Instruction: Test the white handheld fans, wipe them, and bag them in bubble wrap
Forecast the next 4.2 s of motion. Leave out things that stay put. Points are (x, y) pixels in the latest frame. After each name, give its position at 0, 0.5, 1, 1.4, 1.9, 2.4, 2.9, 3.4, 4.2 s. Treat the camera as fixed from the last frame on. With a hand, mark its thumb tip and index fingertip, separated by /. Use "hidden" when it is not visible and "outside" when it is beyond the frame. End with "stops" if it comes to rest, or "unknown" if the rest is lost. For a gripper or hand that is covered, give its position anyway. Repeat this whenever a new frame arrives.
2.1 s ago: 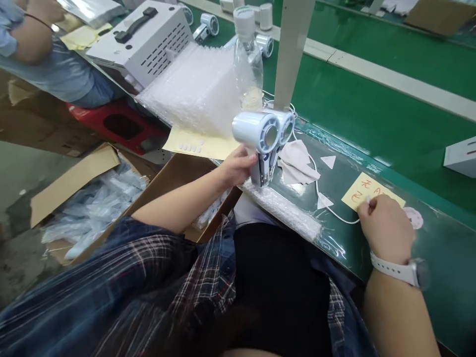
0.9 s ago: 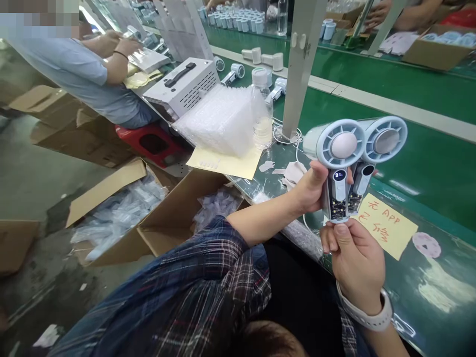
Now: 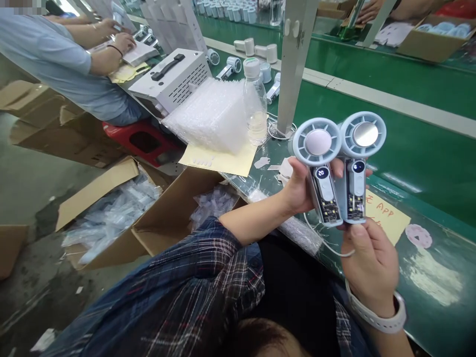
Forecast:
white handheld fan: (321, 167) (327, 190) (347, 191) (347, 191) (343, 191) (343, 190) (342, 191) (357, 201) (352, 201)
white handheld fan: (360, 161) (418, 232) (419, 223) (407, 215) (398, 219) (395, 220) (396, 221) (398, 225) (404, 238)
white charging cable: (316, 232) (308, 168) stops
left hand: (304, 147)/(350, 169) (339, 203)/(346, 187) (350, 238)/(344, 202) (345, 234)/(340, 200) (348, 222)/(336, 197) (347, 215)/(336, 195) (349, 218)/(336, 197) (349, 211)/(339, 195) (353, 206)/(354, 204)
right hand: (348, 220)/(338, 232) (360, 236)/(367, 213) (386, 238)/(384, 225) (378, 234)/(374, 220) (373, 233)/(369, 222) (383, 234)/(368, 218) (382, 234)/(371, 218) (409, 228)/(374, 217) (413, 238)/(380, 237)

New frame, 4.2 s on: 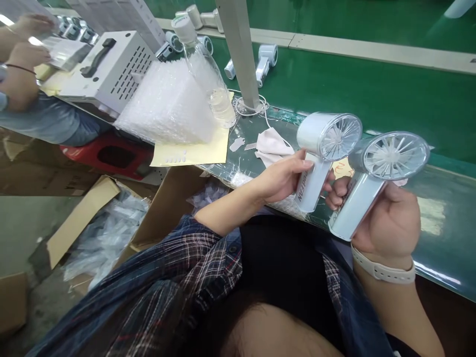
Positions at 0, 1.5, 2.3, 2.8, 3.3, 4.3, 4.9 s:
white handheld fan: (321, 157) (320, 183) (187, 149) (174, 99) (342, 150) (380, 172) (311, 174)
white handheld fan: (374, 178) (376, 199) hidden hidden hidden (421, 178) (421, 178)
bubble wrap bag: hidden hidden hidden hidden hidden (235, 135) (265, 146)
left hand: (319, 159)/(327, 160) (328, 194)/(330, 176) (242, 136)/(260, 130) (262, 94)/(266, 75) (383, 196)/(366, 121) (252, 114)/(238, 120) (292, 158)/(299, 155)
right hand: (382, 176)/(353, 184) (328, 203)/(367, 176) unknown

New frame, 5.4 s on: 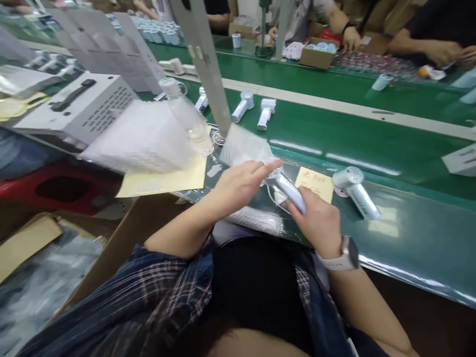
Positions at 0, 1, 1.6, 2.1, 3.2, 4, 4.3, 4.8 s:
white handheld fan: (284, 185) hidden (418, 151) stops
white handheld fan: (356, 190) (356, 190) (356, 190) (299, 192) (294, 187) (338, 135) stops
white handheld fan: (243, 104) (243, 104) (243, 104) (243, 104) (243, 104) (266, 105) (276, 111) (268, 112)
white handheld fan: (266, 112) (266, 112) (266, 112) (266, 112) (266, 112) (266, 112) (304, 91) hidden
bubble wrap bag: (248, 154) hidden (418, 151) stops
bubble wrap bag: hidden (145, 133) (162, 133) (256, 166) (303, 183) (339, 136) stops
white charging cable: (253, 192) (253, 192) (253, 192) (253, 192) (253, 192) (268, 191) (267, 192) (268, 182)
left hand: (260, 175)/(280, 163) (174, 138)/(162, 134) (175, 124)/(170, 134) (277, 189)/(279, 191) (304, 135)/(309, 124) (280, 123)/(273, 113) (281, 131)/(277, 120) (278, 124)/(276, 123)

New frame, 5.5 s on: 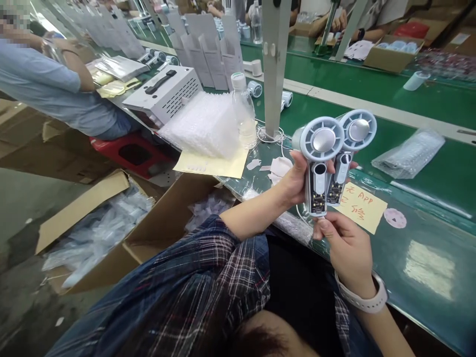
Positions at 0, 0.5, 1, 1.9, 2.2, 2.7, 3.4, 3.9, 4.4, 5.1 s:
white handheld fan: (319, 161) (298, 157) (302, 173) (306, 177) (325, 177) (326, 179) (323, 178) (328, 183) (325, 183) (330, 188)
white handheld fan: hidden hidden (316, 155) (391, 213) (383, 202) (369, 202) (367, 206) (369, 203) (373, 208) (379, 209)
white charging cable: (297, 208) (291, 211) (284, 166) (298, 163) stops
left hand: (298, 151)/(330, 177) (274, 137)/(312, 169) (273, 161)/(312, 186) (308, 189)/(315, 180) (329, 213)/(324, 187) (331, 217)/(322, 192) (330, 202)/(320, 191) (333, 209)/(327, 190) (331, 200)/(323, 193) (322, 208)/(323, 189)
right hand: (316, 217)/(313, 225) (317, 216)/(311, 228) (320, 215)/(316, 232) (339, 223)/(350, 206) (362, 221)/(361, 210) (350, 222)/(349, 213) (357, 224)/(349, 215) (362, 221)/(351, 210) (359, 221)/(354, 214) (386, 221)/(358, 212)

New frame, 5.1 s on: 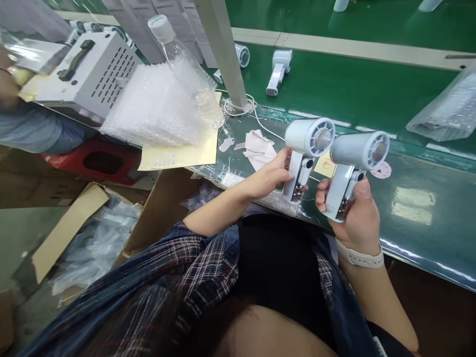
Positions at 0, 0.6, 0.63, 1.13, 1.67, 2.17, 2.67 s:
white handheld fan: (305, 154) (324, 161) (321, 163) (317, 157) (322, 163) (316, 164) (311, 182)
white handheld fan: (352, 167) (376, 176) (371, 173) (378, 175) (374, 177) (357, 178) (367, 207)
left hand: (299, 178)/(301, 157) (305, 218)/(324, 169) (305, 222)/(330, 172) (307, 174)/(323, 154) (310, 186)/(298, 166) (309, 178)/(299, 165) (311, 192)/(318, 175)
right hand: (367, 177)/(339, 174) (374, 187)/(351, 185) (373, 186)/(348, 181) (405, 183)/(355, 176) (373, 178)/(356, 167) (355, 180)/(342, 170) (321, 209)/(349, 178)

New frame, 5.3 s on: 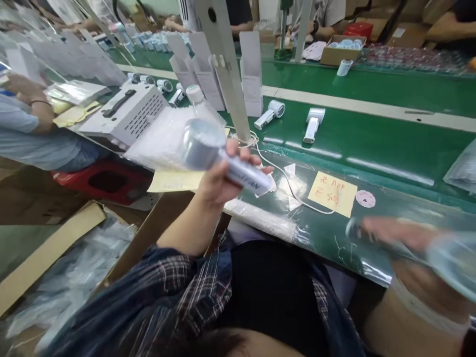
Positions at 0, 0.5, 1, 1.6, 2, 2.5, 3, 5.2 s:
white handheld fan: (222, 159) (315, 175) (414, 203) (429, 210) (429, 210) (429, 210) (429, 210) hidden
white handheld fan: hidden (356, 189) (451, 211) outside outside hidden hidden hidden
white handheld fan: (313, 124) (313, 124) (326, 113) (284, 109) (300, 115) (287, 150) (277, 155) (233, 177)
white handheld fan: (270, 113) (270, 113) (270, 113) (303, 110) (321, 115) hidden hidden hidden
white charging cable: (290, 188) (290, 188) (290, 188) (300, 179) (303, 181) (268, 200) (204, 174) hidden
left hand: (251, 149)/(246, 156) (336, 193)/(341, 160) (356, 127)/(337, 123) (298, 127)/(287, 116) (311, 131)/(305, 126) (277, 135)/(312, 152) (251, 146)/(298, 164) (206, 165)/(248, 189)

